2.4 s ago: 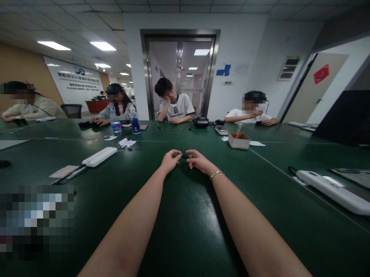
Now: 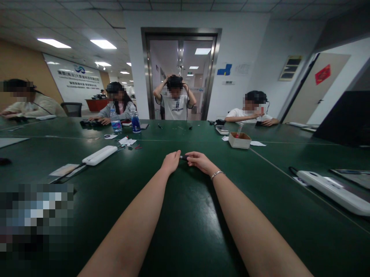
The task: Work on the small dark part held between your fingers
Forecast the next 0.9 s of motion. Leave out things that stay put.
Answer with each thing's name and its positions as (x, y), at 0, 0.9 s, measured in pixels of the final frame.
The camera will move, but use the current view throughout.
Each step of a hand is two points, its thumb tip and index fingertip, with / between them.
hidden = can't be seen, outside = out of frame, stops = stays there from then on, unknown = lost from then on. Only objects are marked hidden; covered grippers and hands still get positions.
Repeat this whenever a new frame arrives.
left hand: (180, 151)/(181, 159) (181, 154)/(183, 152)

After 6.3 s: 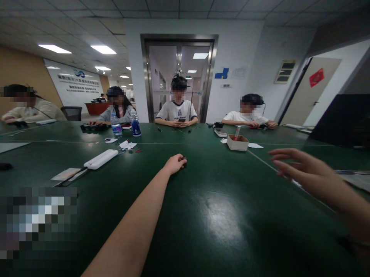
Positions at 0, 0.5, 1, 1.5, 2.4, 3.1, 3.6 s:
left hand: (186, 161)/(185, 161) (180, 153)/(180, 154) (182, 157)/(181, 156) (183, 159)/(181, 157) (181, 159)/(180, 157) (182, 158)/(181, 158) (181, 156)/(180, 161)

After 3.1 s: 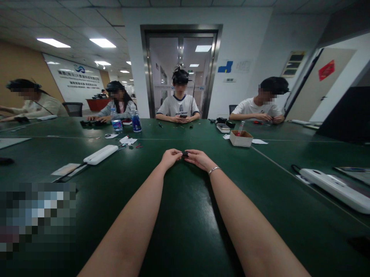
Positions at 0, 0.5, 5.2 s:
right hand: (188, 155)/(186, 151) (187, 156)/(186, 152) (180, 151)/(178, 147)

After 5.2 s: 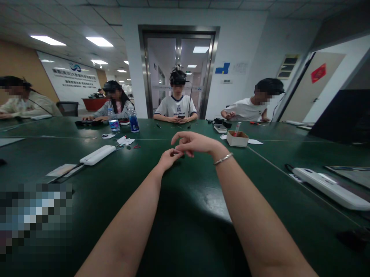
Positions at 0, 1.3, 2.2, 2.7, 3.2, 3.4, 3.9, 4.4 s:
right hand: (178, 151)/(175, 147) (183, 151)/(183, 157) stops

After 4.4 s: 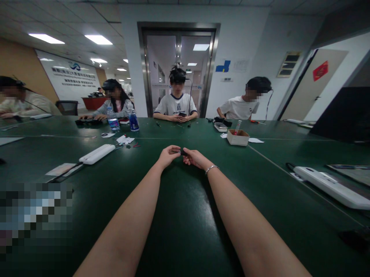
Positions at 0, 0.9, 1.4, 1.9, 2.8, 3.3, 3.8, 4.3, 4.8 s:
right hand: (183, 149)/(183, 156) (182, 154)/(184, 150) (183, 152)/(184, 150) (184, 154)/(184, 149) (183, 157)/(184, 151) stops

